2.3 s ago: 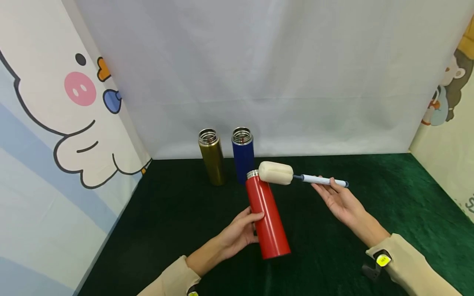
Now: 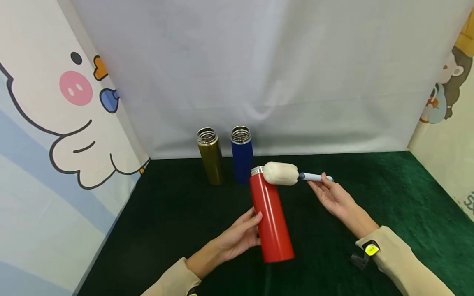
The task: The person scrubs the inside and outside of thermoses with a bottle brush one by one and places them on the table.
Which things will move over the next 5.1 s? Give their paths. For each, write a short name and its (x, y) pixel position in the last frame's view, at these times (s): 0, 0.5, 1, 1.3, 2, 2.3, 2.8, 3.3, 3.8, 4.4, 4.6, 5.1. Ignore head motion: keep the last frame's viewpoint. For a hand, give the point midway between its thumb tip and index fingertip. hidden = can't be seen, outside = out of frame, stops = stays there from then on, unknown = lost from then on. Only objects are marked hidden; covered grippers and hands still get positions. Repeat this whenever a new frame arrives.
red thermos: (271, 216) (262, 210) (265, 208) (268, 212) (262, 205) (266, 211) (266, 212) (257, 208) (268, 217) (263, 211) (268, 216) (263, 210)
sponge bottle brush: (296, 175) (300, 200) (305, 213) (296, 184) (308, 200) (306, 197) (294, 185) (307, 212) (296, 177) (305, 206) (296, 184) (301, 201)
left hand: (261, 203) (253, 198) (253, 197) (257, 201) (254, 197) (257, 199) (257, 200) (251, 198) (256, 203) (254, 198) (258, 202) (250, 196)
right hand: (312, 172) (315, 185) (316, 184) (315, 172) (324, 179) (322, 176) (312, 179) (318, 186) (312, 175) (315, 183) (310, 176) (313, 185)

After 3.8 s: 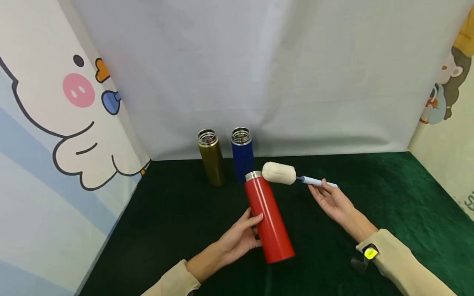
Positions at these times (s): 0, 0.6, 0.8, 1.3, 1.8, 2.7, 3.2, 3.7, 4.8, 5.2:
red thermos: (269, 218) (264, 212) (269, 217) (263, 211) (267, 213) (250, 203) (244, 203) (252, 202) (265, 176) (279, 164)
sponge bottle brush: (297, 178) (306, 206) (297, 185) (301, 202) (299, 192) (317, 215) (308, 214) (303, 222) (332, 230) (340, 215)
left hand: (257, 204) (255, 199) (259, 203) (251, 197) (254, 200) (243, 193) (238, 193) (244, 194) (262, 174) (274, 163)
right hand: (312, 176) (316, 184) (310, 176) (314, 186) (311, 179) (326, 185) (319, 184) (316, 190) (332, 191) (329, 175)

